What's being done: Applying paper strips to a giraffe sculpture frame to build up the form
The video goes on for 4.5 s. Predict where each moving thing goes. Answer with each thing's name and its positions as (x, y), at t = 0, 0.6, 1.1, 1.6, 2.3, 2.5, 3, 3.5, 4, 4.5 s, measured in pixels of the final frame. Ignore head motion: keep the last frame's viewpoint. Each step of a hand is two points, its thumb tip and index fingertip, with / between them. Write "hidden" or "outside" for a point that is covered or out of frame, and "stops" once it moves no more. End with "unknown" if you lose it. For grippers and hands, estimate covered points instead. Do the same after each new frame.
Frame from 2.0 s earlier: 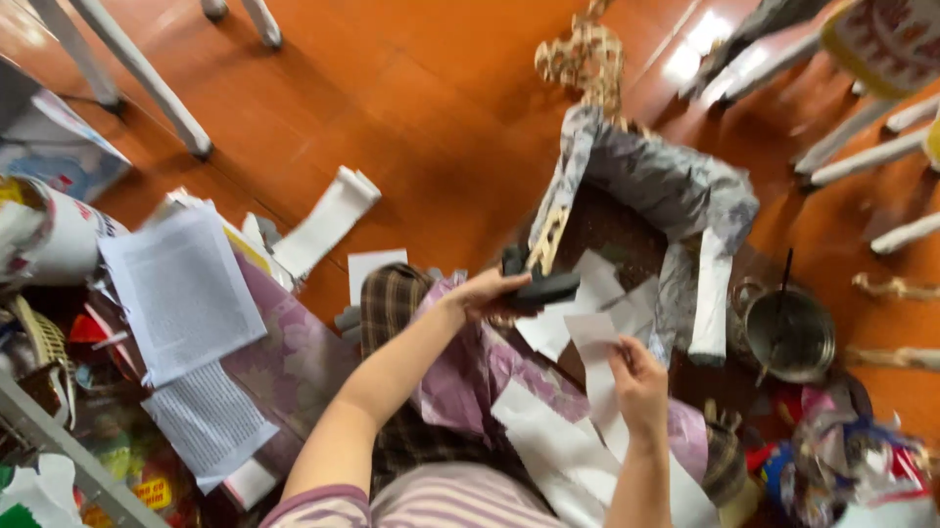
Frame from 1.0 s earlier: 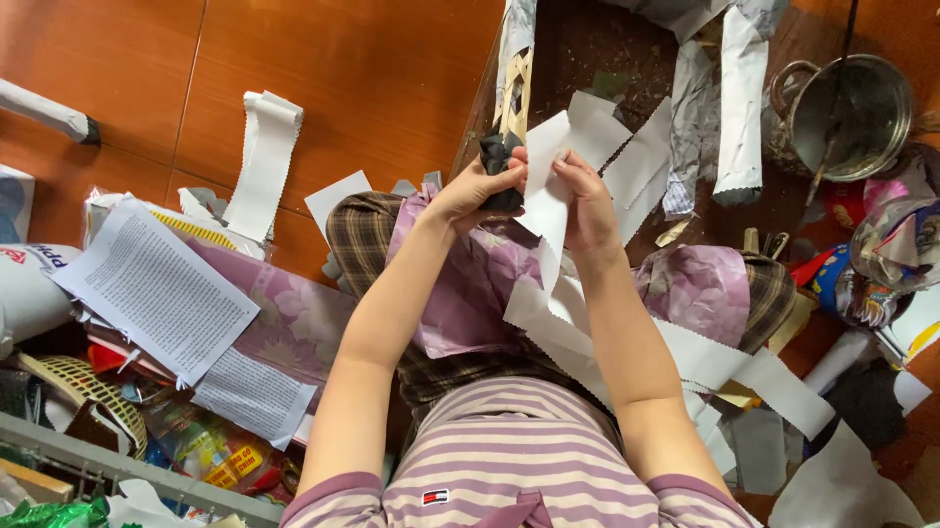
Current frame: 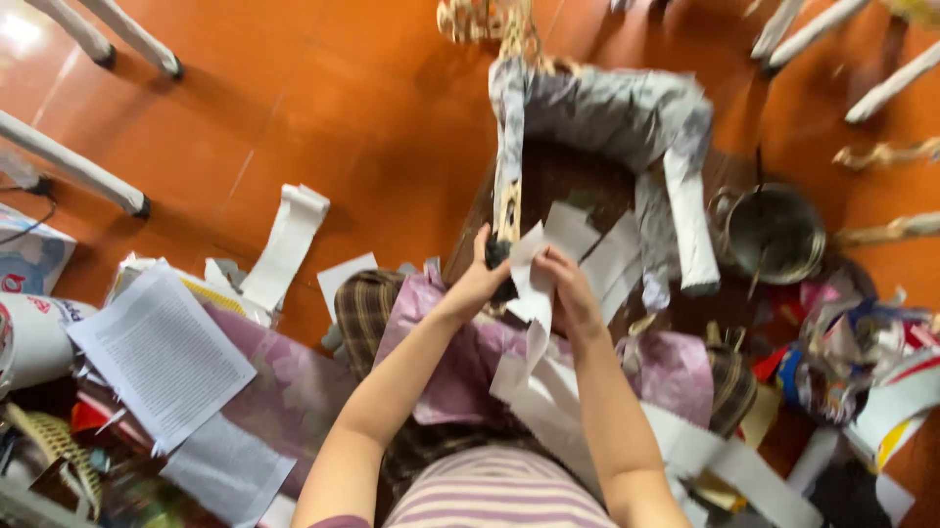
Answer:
paper-covered bamboo giraffe frame: (602, 117) (598, 126) (600, 123) (602, 128) (601, 133) (600, 137) (600, 137) (600, 137) (600, 137) (620, 147)
black paper strip: (498, 264) (496, 278) (503, 298) (504, 298) (506, 300) (506, 300) (506, 300) (506, 300) (506, 300) hidden
long white serrated paper strip: (532, 293) (529, 284) (593, 315) (596, 317) (598, 319) (599, 324) (587, 272) (602, 264) (597, 277) (601, 285)
left hand: (519, 255)/(488, 226) (523, 255)/(515, 250) (520, 255)/(519, 253) (488, 245)/(515, 242) (493, 270)/(497, 271) (492, 269)/(496, 267) (497, 267)/(492, 263) (482, 267)/(476, 275) (489, 277)/(480, 272) (541, 304)/(512, 281)
right hand: (535, 256)/(532, 256) (531, 255)/(529, 253) (516, 287)/(501, 269) (509, 289)/(499, 270) (504, 303)/(496, 272) (523, 308)/(518, 296) (553, 272)/(555, 286) (544, 267)/(556, 293) (546, 273)/(549, 303) (545, 286)/(544, 312)

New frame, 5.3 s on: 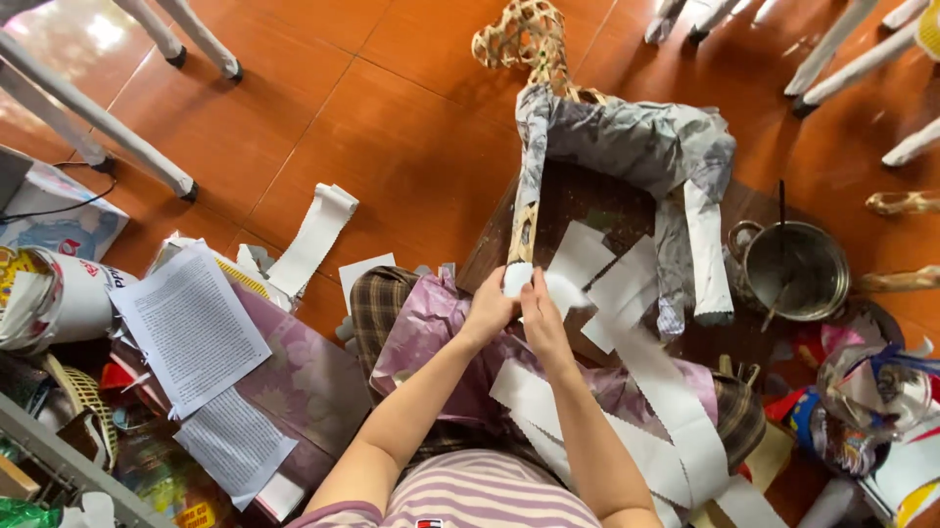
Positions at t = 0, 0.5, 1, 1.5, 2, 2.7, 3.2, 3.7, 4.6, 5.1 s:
paper-covered bamboo giraffe frame: (624, 142) (626, 147) (623, 152) (627, 159) (625, 158) (626, 154) (627, 152) (626, 151) (622, 165) (632, 161)
black paper strip: hidden (527, 313) (530, 321) (524, 314) (522, 315) (521, 317) (526, 320) (520, 318) (526, 332) (524, 328)
long white serrated paper strip: (602, 315) (601, 349) (607, 354) (508, 279) (480, 258) (563, 247) (592, 248) (645, 262) (490, 270) (481, 237)
left hand: (533, 301)/(521, 268) (536, 277)/(532, 271) (534, 298)/(526, 277) (510, 294)/(515, 335) (516, 277)/(477, 264) (542, 273)/(523, 242) (564, 288)/(524, 248) (559, 284)/(526, 249) (551, 297)/(517, 255) (499, 241)/(474, 199)
right hand: (526, 284)/(536, 269) (524, 256)/(522, 272) (526, 258)/(525, 269) (529, 253)/(522, 252) (530, 258)/(522, 253) (568, 270)/(567, 275) (644, 280)/(667, 250) (603, 287)/(612, 314) (533, 245)/(519, 254) (540, 250)/(526, 261)

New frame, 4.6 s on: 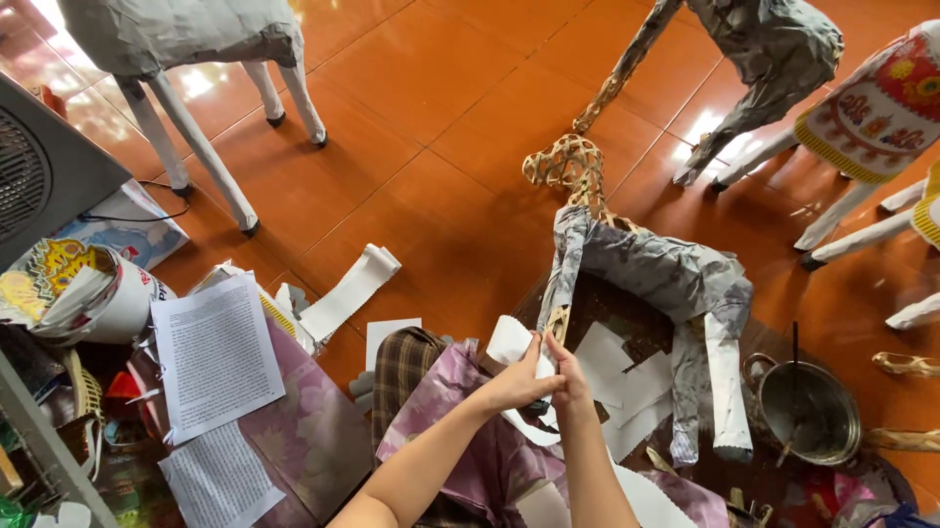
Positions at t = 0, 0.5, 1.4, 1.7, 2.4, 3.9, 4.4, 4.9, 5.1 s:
black paper strip: (535, 409) (531, 406) (526, 404) (520, 403) (523, 409) (502, 407) (511, 421) stops
long white serrated paper strip: (508, 342) (510, 308) (586, 316) (612, 342) (527, 354) (551, 329) (524, 323) (534, 238) (607, 263)
left hand: (568, 378)/(539, 333) (525, 315)/(512, 273) (575, 349)/(559, 336) (567, 358)/(548, 341) (571, 374)/(552, 340) (560, 343)/(532, 307) (571, 356)/(539, 301) (550, 261)/(544, 218) (601, 305)/(607, 246)
right hand: (551, 327)/(536, 333) (558, 332)/(541, 341) (576, 349)/(577, 354) (666, 368)/(667, 364) (543, 321)/(537, 338) (565, 346)/(558, 360) (539, 306)/(534, 311) (532, 319)/(570, 296) (558, 319)/(551, 322)

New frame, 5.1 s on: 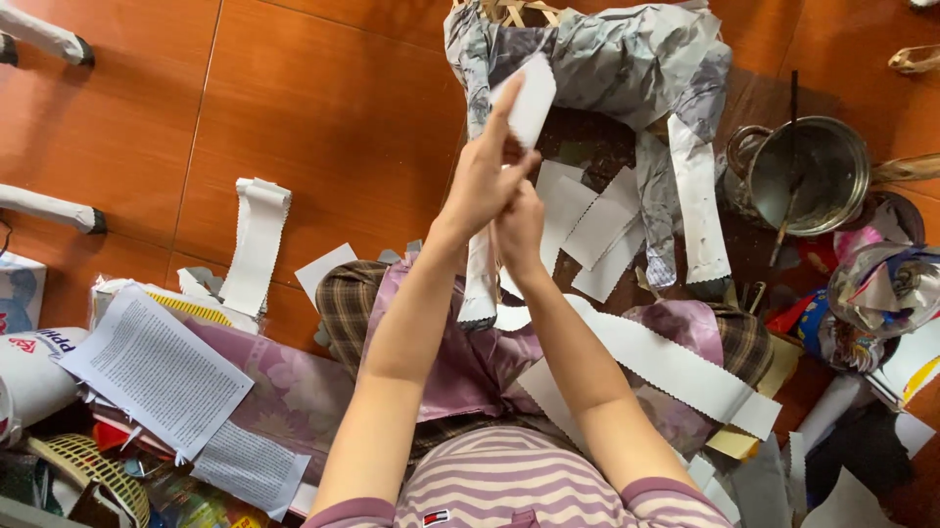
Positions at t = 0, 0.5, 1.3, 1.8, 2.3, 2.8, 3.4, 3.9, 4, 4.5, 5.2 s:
paper-covered bamboo giraffe frame: (595, 66) (589, 55) (594, 83) (581, 90) (582, 82) (582, 80) (581, 80) (579, 104) (579, 97) (576, 102) (588, 88)
black paper strip: (474, 324) (475, 313) (496, 325) (492, 324) (492, 314) (490, 316) (486, 325) (478, 325) (479, 321) (484, 319) (496, 313)
long white serrated paper strip: (526, 103) (525, 160) (469, 194) (506, 159) (498, 164) (491, 233) (487, 240) (481, 247) (482, 244) (481, 246) (496, 232)
thin glue brush: (783, 227) (783, 227) (783, 227) (783, 227) (783, 227) (783, 227) (779, 222) (777, 219) (772, 221) (747, 232) (526, 194)
left hand: (536, 162)/(516, 80) (501, 185)/(476, 166) (480, 171)/(423, 115) (506, 147)/(491, 115) (508, 164)/(474, 138) (483, 158)/(438, 149) (465, 154)/(488, 157) (462, 162)/(487, 177) (463, 159)/(486, 175) (462, 162)/(478, 177) (438, 147)/(485, 138)
right hand: (496, 190)/(488, 196) (510, 169)/(516, 212) (495, 144)/(480, 165) (508, 147)/(510, 158) (520, 152)/(522, 156) (488, 146)/(492, 134) (699, 157)/(705, 129) (742, 257)/(771, 247) (800, 249)/(798, 246) (751, 269)/(746, 263) (537, 268)/(532, 249)

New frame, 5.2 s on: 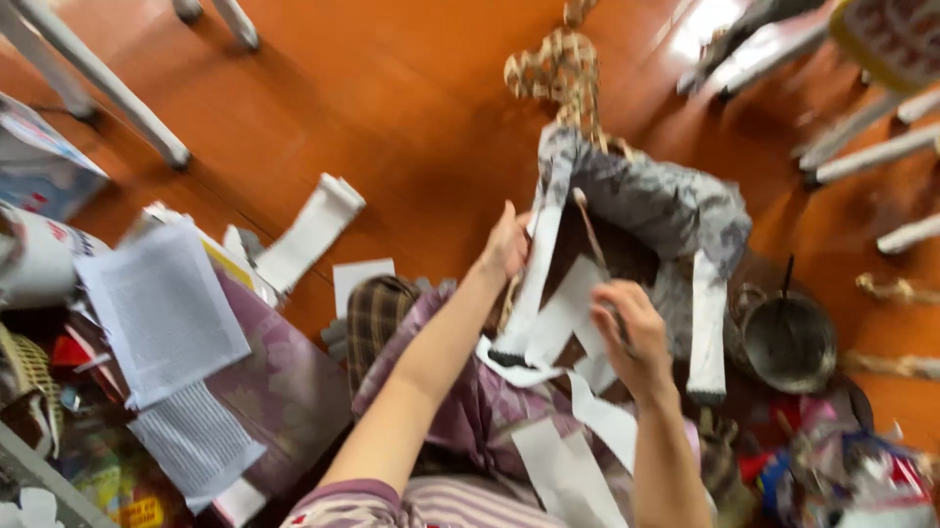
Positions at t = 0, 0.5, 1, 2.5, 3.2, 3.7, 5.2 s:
paper-covered bamboo giraffe frame: (646, 198) (655, 200) (660, 201) (665, 197) (684, 140) (601, 43) (493, 147)
black paper strip: (505, 358) (512, 369) (510, 372) (507, 371) (568, 367) hidden hidden
long white serrated paper strip: (530, 286) (542, 280) (529, 323) (538, 290) (609, 244) hidden hidden
thin glue brush: (596, 249) (548, 259) (556, 230) (787, 382) stops
left hand: (510, 199)/(548, 207) (508, 206)/(555, 213) (513, 208)/(551, 215) (581, 210)/(582, 209) (542, 283)/(537, 270) (549, 339)/(552, 275) (494, 283)/(521, 294)
right hand: (592, 308)/(591, 292) (528, 289)/(538, 293) (530, 258)/(542, 259) (529, 306)/(545, 289) (593, 285)/(611, 242) (581, 362)/(594, 332) (520, 410)/(566, 383)

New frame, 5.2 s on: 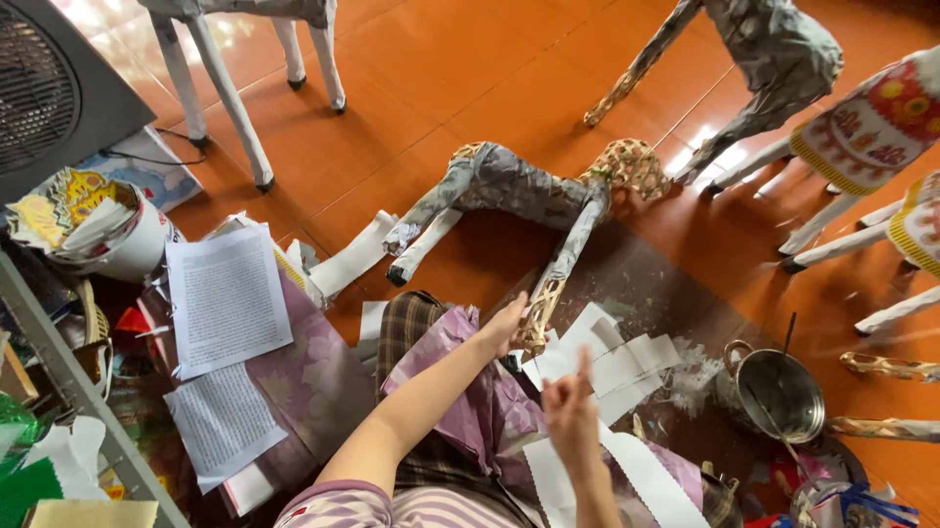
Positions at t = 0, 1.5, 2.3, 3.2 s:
second white serrated paper strip: (646, 472) (646, 472) (646, 472) (704, 466)
left hand: (522, 292)/(543, 307) (596, 463)/(594, 425) (593, 453)/(596, 419) (586, 465)/(602, 423)
right hand: (543, 384)/(587, 347) (663, 462)/(662, 427) unknown

